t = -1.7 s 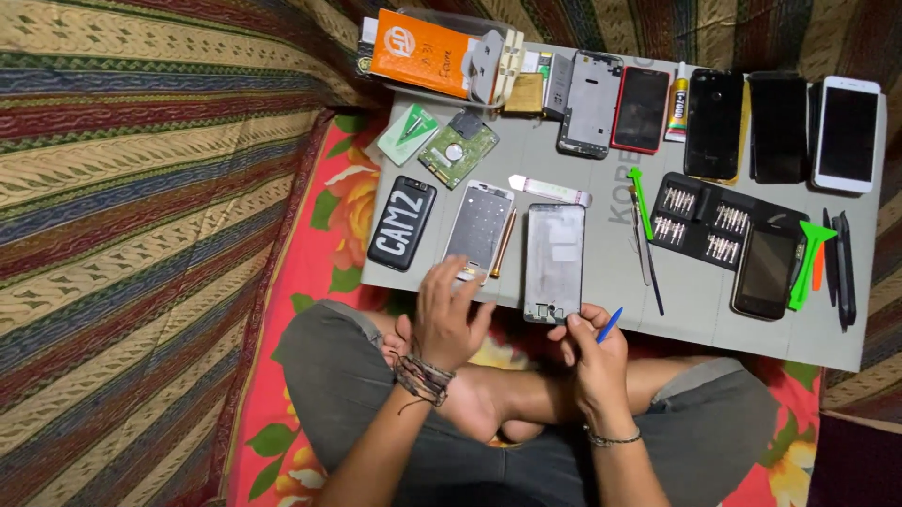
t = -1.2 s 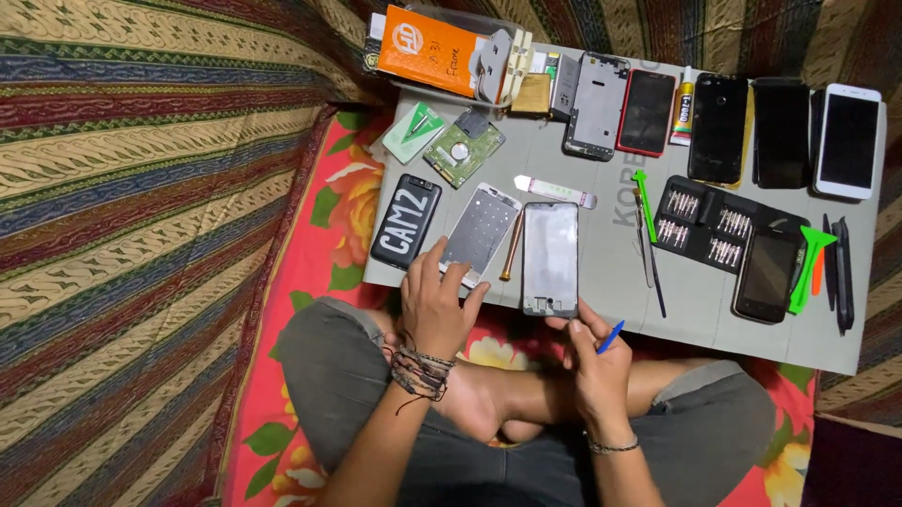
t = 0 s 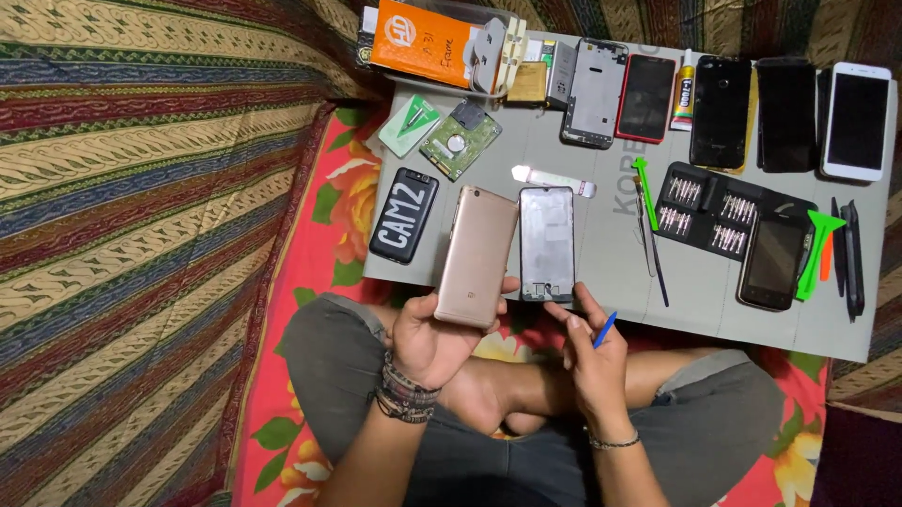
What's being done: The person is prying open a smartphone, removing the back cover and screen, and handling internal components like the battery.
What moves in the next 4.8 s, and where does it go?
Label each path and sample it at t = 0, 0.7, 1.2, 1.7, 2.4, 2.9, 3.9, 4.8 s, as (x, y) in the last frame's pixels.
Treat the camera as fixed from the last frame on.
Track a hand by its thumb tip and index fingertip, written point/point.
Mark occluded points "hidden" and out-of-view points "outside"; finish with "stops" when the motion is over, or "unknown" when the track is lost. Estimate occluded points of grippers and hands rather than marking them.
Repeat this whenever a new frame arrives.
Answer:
white and gold smartphone body: (476, 256) (485, 263) (497, 271) (509, 278) (454, 231) stops
blue plastic pry tool: (603, 331) (582, 359) (593, 349) (566, 331) (506, 283) (520, 303) (600, 289) (579, 307)
left hand: (434, 300)/(492, 264) (511, 329)/(460, 255) (518, 332)/(476, 262) (494, 326)/(491, 274) (422, 278)/(402, 246) (436, 285)/(413, 247) (541, 295)/(539, 260) (543, 292)/(537, 254)
right hand: (574, 322)/(580, 286) (529, 345)/(526, 320) (539, 344)/(526, 327) (524, 334)/(519, 332) (474, 281)/(480, 260) (499, 297)/(491, 276) (600, 294)/(594, 278) (574, 308)/(562, 303)

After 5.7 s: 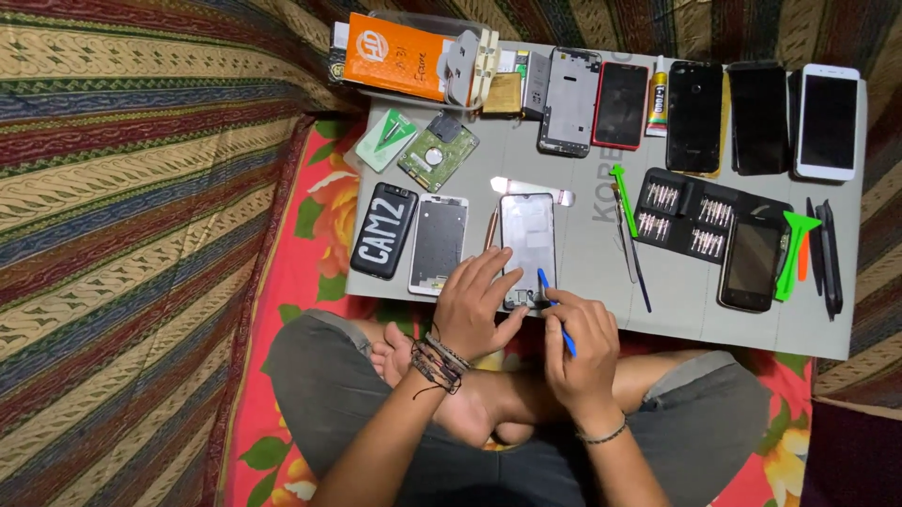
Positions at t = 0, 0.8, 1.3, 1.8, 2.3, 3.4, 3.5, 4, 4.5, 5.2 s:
blue plastic pry tool: (557, 313) (556, 315) (551, 278) (528, 247) (526, 242) (546, 255) (546, 256) (563, 269) (563, 259) (563, 249)
right hand: (550, 312)/(542, 316) (545, 322)/(542, 317) (542, 282)/(534, 277) (520, 252)/(512, 242) (518, 248)/(511, 240) (539, 262)/(531, 254) (539, 268)/(532, 259) (554, 275)/(547, 270) (553, 261)/(548, 257) (557, 249)/(549, 250)

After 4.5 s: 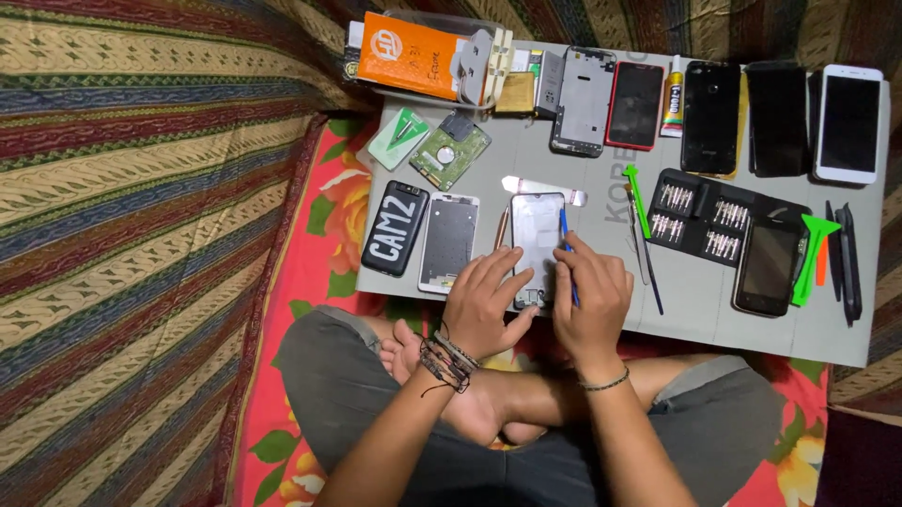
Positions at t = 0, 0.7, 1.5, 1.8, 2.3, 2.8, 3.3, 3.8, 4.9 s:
blue plastic pry tool: (569, 258) (570, 248) (567, 254) (563, 255) (565, 248) (568, 252) (548, 283) (540, 262) (594, 329)
left hand: (538, 305)/(534, 268) (538, 304)/(533, 268) (536, 304)/(533, 269) (534, 304)/(533, 269) (535, 304)/(533, 270) (537, 305)/(533, 270) (532, 303)/(529, 274) (522, 308)/(521, 282) (536, 311)/(533, 279)
right hand: (560, 259)/(554, 256) (563, 248)/(556, 249) (558, 253)/(553, 257) (555, 253)/(551, 256) (558, 247)/(553, 252) (560, 254)/(552, 256) (542, 288)/(528, 282) (538, 265)/(520, 252) (587, 340)/(580, 313)

